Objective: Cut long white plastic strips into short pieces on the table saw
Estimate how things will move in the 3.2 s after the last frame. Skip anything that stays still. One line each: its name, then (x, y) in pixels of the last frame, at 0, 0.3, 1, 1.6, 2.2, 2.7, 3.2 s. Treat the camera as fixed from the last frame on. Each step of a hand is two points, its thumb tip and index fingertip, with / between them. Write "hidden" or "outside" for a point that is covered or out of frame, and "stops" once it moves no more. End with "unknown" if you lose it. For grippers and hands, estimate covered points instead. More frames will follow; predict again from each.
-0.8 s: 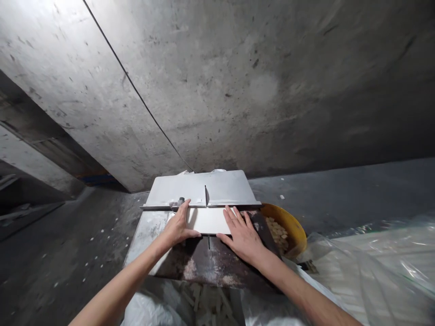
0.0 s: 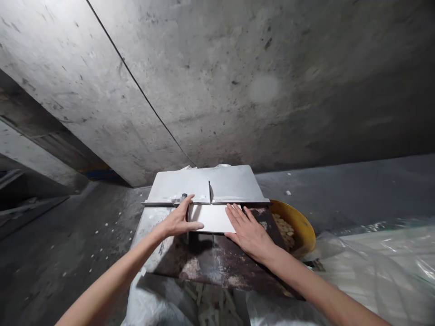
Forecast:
flat batch of white plastic strips: (215, 218) (216, 207) (223, 219) (202, 219) (204, 220) (205, 220) (205, 199)
sliding saw table with fence: (209, 243) (209, 229) (211, 244) (207, 247) (209, 245) (210, 246) (206, 220)
left hand: (202, 229)/(193, 197) (202, 220)/(199, 190) (199, 239)/(197, 211) (185, 245)/(181, 218) (198, 235)/(193, 199) (200, 236)/(194, 199) (203, 211)/(195, 184)
right hand: (226, 230)/(224, 210) (225, 216)/(223, 199) (228, 230)/(225, 209) (200, 233)/(201, 212) (207, 232)/(212, 207) (205, 241)/(220, 215) (209, 214)/(225, 190)

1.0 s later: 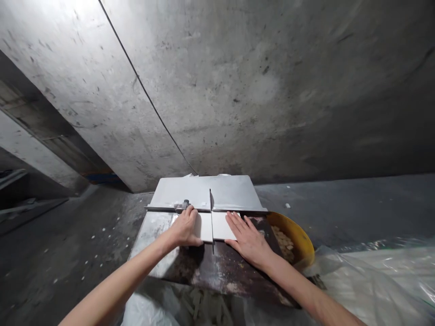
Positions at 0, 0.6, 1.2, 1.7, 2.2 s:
flat batch of white plastic strips: (223, 226) (203, 225) (205, 226) (206, 226) (206, 206)
sliding saw table with fence: (211, 251) (207, 253) (209, 251) (209, 253) (206, 227)
left hand: (199, 245)/(198, 217) (186, 250)/(183, 223) (198, 240)/(195, 205) (200, 242)/(196, 206) (203, 218)/(197, 191)
right hand: (228, 237)/(225, 217) (200, 239)/(201, 218) (207, 239)/(213, 214) (205, 247)/(220, 222) (209, 220)/(225, 198)

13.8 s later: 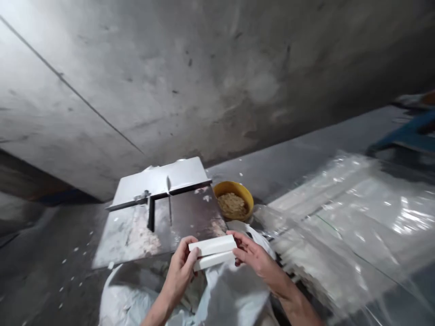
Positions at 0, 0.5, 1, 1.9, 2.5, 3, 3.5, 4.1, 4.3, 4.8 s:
small bunch of short white strips: (213, 251) (180, 209) (166, 199) (166, 199) (163, 203) (164, 206) (176, 196) (176, 196) (175, 191) (176, 191)
left hand: (197, 245)/(198, 244) (172, 219)/(168, 204) (156, 206)/(151, 192) (155, 206)/(155, 197) (155, 212)/(154, 199) (160, 215)/(159, 204) (161, 210)/(156, 199) (155, 207)/(155, 201) (152, 202)/(155, 198) (152, 203)/(154, 199)
right hand: (233, 247)/(226, 233) (189, 209)/(189, 199) (177, 207)/(179, 194) (178, 203)/(180, 188) (173, 206)/(168, 198) (169, 209)/(164, 201) (180, 198)/(175, 194) (179, 198)/(175, 194) (178, 194)/(174, 190) (179, 194)/(174, 190)

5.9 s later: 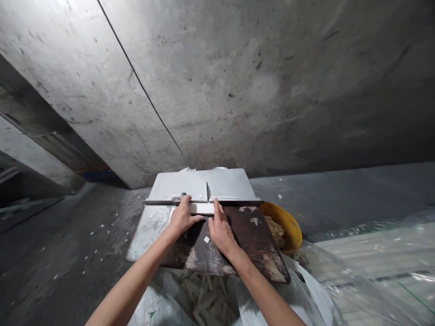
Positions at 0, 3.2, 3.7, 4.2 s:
sliding saw table with fence: (205, 238) hidden hidden (267, 251)

